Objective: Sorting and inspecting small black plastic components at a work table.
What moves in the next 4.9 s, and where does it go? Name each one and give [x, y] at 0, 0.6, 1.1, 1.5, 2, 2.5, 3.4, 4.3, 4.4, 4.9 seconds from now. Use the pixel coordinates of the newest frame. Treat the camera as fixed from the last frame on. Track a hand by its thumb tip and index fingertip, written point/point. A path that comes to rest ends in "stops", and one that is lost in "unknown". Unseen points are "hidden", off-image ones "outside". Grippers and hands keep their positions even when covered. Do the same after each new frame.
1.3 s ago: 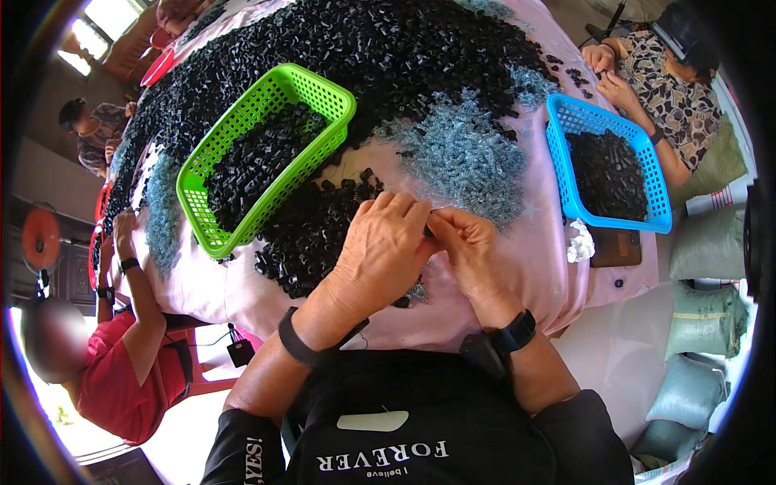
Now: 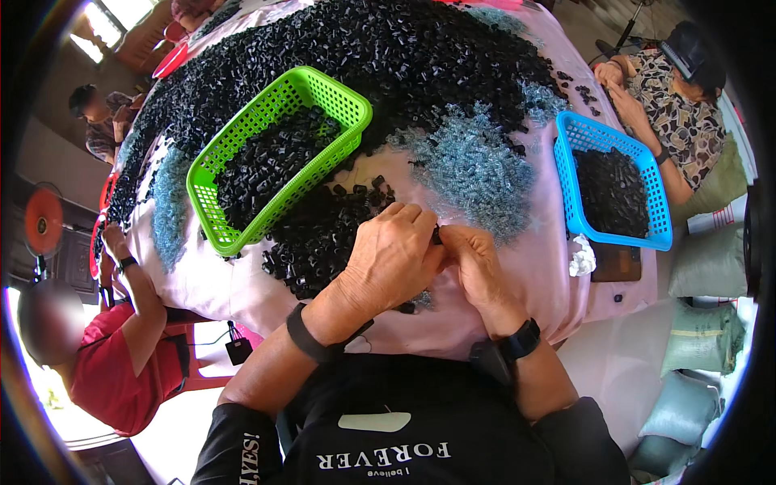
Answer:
small black plastic component: hidden hidden hidden hidden hidden hidden hidden [427, 231] [428, 229] [447, 224]
left hand: [434, 247]/[426, 232] [437, 250]/[429, 233] [438, 248]/[438, 222] [439, 250]/[433, 223] [445, 252]/[438, 236] [307, 156]/[294, 125] [390, 234]/[399, 223] [413, 231]/[421, 215] [411, 227]/[416, 213] [396, 228]/[400, 219]
right hand: [444, 225]/[427, 248] [448, 224]/[431, 245] [449, 225]/[431, 243] [450, 224]/[431, 242] [459, 223]/[440, 243] [467, 215]/[446, 216] [445, 224]/[432, 200] [427, 239]/[424, 224] [427, 238]/[424, 225] [448, 221]/[445, 209]

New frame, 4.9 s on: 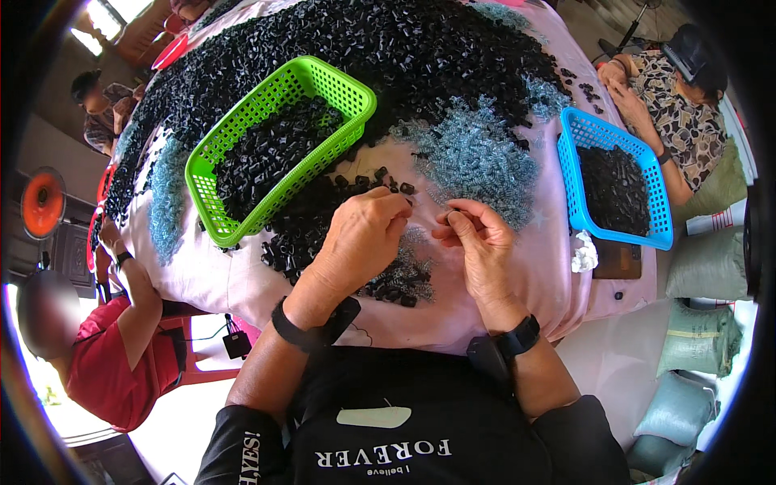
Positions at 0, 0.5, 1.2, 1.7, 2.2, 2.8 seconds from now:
small black plastic component: [450, 217] [466, 210] [487, 200] [484, 202] [469, 204] [446, 210]
left hand: [398, 220]/[402, 211] [412, 236]/[411, 227] [403, 208]/[411, 202] [406, 209]/[419, 195] [415, 197]/[414, 193] [429, 202]/[431, 194]
right hand: [451, 214]/[448, 202] [459, 210]/[464, 209] [482, 205]/[488, 192] [479, 207]/[480, 195] [466, 209]/[465, 196] [440, 217]/[440, 203]

